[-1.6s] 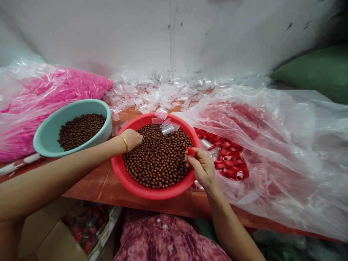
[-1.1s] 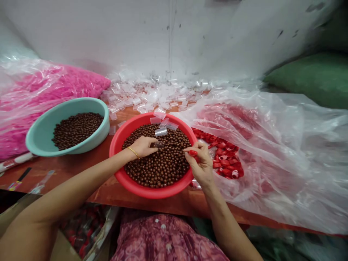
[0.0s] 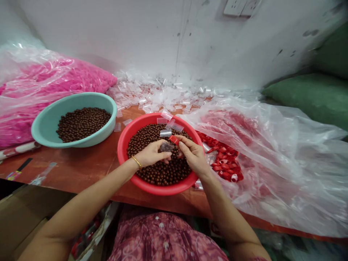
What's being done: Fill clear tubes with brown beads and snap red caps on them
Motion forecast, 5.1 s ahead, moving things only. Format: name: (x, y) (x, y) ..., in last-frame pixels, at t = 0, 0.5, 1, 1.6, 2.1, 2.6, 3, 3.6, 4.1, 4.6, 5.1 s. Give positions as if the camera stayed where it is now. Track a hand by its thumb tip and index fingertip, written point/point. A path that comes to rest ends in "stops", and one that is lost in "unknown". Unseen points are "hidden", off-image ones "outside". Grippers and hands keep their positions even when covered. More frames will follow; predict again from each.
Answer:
clear plastic tube: (166, 147) (164, 149) (162, 151) (166, 158) hidden hidden hidden hidden hidden hidden hidden
red cap: (174, 140) (169, 144) (167, 148) (169, 157) hidden hidden hidden hidden hidden hidden hidden
clear plastic tube: (166, 133) (166, 133) (166, 133) (166, 133) (166, 133) (166, 133) (165, 135) (163, 137) (162, 139) (164, 145) (162, 146)
red cap: hidden hidden hidden hidden hidden hidden hidden (215, 150) (217, 141) (172, 136) (166, 140)
left hand: (176, 155)/(171, 150) (167, 156)/(166, 153) (165, 158)/(167, 155) (165, 161)/(167, 156) unknown
right hand: (179, 143)/(172, 137) (174, 150)/(165, 141) (173, 156)/(163, 148) (163, 135)/(157, 125) (224, 153)/(219, 150) (214, 151)/(212, 149) (209, 156)/(208, 160) (215, 154)/(212, 155) (210, 144)/(207, 144) (174, 138)/(167, 134) (169, 145)/(160, 136)

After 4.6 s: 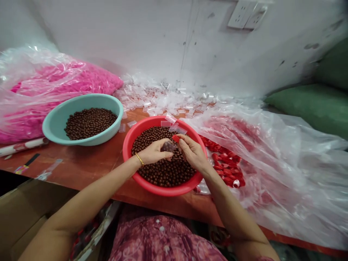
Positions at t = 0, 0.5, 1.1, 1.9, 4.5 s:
red cap: (176, 138) (171, 142) (173, 142) (169, 141) hidden
left hand: (174, 156)/(174, 149) (171, 156)/(174, 150) (169, 156)/(171, 152) (169, 154)/(172, 148) (90, 200)/(89, 198)
right hand: (178, 140)/(172, 136) (174, 146)/(165, 138) (178, 146)/(171, 137) (176, 147)/(167, 135) (218, 165)/(219, 164)

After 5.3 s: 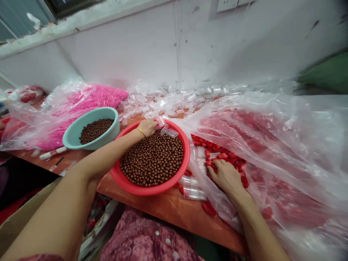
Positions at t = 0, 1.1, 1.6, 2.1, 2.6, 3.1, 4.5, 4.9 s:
clear plastic tube: (160, 122) (150, 144) (153, 147) (148, 146) (147, 146) (146, 148) hidden hidden
red cap: hidden (222, 164) (192, 154) (153, 141) (151, 141) (148, 145) hidden hidden
clear plastic tube: (155, 127) (155, 127) (155, 127) (155, 127) (155, 127) (155, 127) (155, 127) (149, 136)
red cap: hidden hidden hidden hidden hidden hidden (211, 157) (176, 144)
left hand: (155, 129)/(156, 127) (149, 152)/(153, 144) (152, 150)/(155, 144) (151, 152)/(155, 146) (149, 152)/(153, 146) (148, 156)/(149, 154) (103, 156)/(109, 155) (156, 130)/(157, 129)
right hand: (209, 165)/(212, 165) (216, 166)/(219, 163) (204, 143)/(202, 152) (154, 142)/(158, 143) (156, 146)/(152, 137) (149, 149)/(145, 143) (209, 160)/(215, 158) (171, 147)/(173, 140)

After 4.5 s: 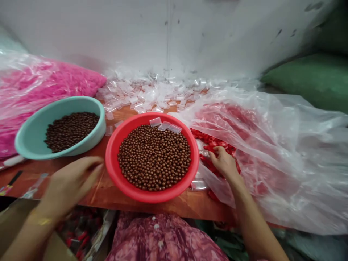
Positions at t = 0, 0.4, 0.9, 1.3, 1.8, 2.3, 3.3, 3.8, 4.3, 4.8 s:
clear plastic tube: (156, 122) (151, 133) (143, 150) (142, 150) (147, 148) (152, 145) (160, 161) (159, 163) (87, 172) (87, 173)
red cap: (209, 149) (189, 142) (170, 146) (170, 146) (175, 146) (172, 145) (162, 160) (164, 164) (90, 168) hidden
red cap: hidden hidden hidden hidden hidden hidden hidden hidden (203, 156) (184, 140)
left hand: (102, 168)/(108, 164) (156, 126)/(155, 125) (142, 145)/(149, 146) (138, 149)/(140, 149) (158, 158)/(161, 159) (161, 153)/(160, 144) (163, 165)/(161, 161) (163, 165)/(159, 161) (90, 167)/(88, 172) (162, 130)/(162, 125)
right hand: (209, 151)/(212, 149) (186, 146)/(184, 138) (170, 150)/(168, 145) (170, 150)/(168, 145) (172, 150)/(174, 147) (175, 141)/(168, 140) (160, 132)/(150, 127) (169, 131)/(147, 132) (205, 159)/(205, 160) (181, 144)/(181, 146)

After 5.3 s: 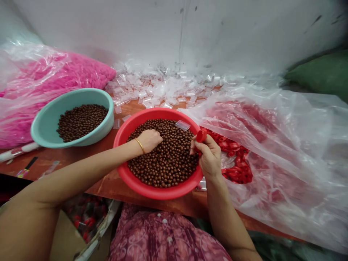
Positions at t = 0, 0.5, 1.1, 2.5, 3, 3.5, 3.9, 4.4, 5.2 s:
clear plastic tube: (168, 129) (163, 137) hidden (157, 138) (159, 140) (163, 146) (167, 155) (170, 155) (127, 146)
red cap: (201, 136) (191, 136) (190, 137) (166, 130) (161, 134) (167, 143) (168, 153) (172, 151) (133, 140)
left hand: (156, 141)/(156, 144) (166, 146)/(169, 138) (159, 152)/(166, 155) (162, 148)/(161, 142) (161, 150)/(161, 148) (163, 155)/(162, 153) (164, 161)/(163, 160) (166, 159)/(167, 156) (132, 146)/(131, 140)
right hand: (194, 141)/(193, 141) (188, 145)/(185, 142) (187, 145)/(184, 142) (161, 136)/(164, 133) (164, 140)/(157, 130) (178, 119)/(159, 128) (158, 124)/(142, 128) (171, 119)/(155, 129) (213, 126)/(206, 123)

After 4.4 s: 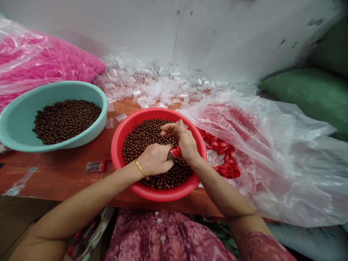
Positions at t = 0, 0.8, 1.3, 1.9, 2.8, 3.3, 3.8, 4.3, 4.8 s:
clear plastic tube: (171, 155) (127, 148) (110, 158) (85, 174) stops
red cap: (176, 152) (135, 142) hidden hidden hidden hidden hidden hidden hidden
clear plastic tube: (181, 126) (181, 126) (181, 126) (171, 132) (156, 142) (168, 143) (164, 137) (168, 139) (175, 136)
left hand: (169, 160)/(169, 157) (136, 147)/(132, 142) (117, 157)/(117, 146) (189, 122)/(177, 125) (152, 142)/(154, 144) (166, 148)/(172, 146) (170, 141)/(165, 134) (173, 146)/(170, 136) (184, 146)/(179, 137)
right hand: (177, 120)/(158, 130) (215, 127)/(206, 125) (216, 149)/(218, 148) (212, 146)/(217, 150) (214, 146)/(221, 147) (218, 146)/(219, 145) (210, 146)/(215, 142) (210, 147)/(211, 146) (218, 138)/(213, 140)

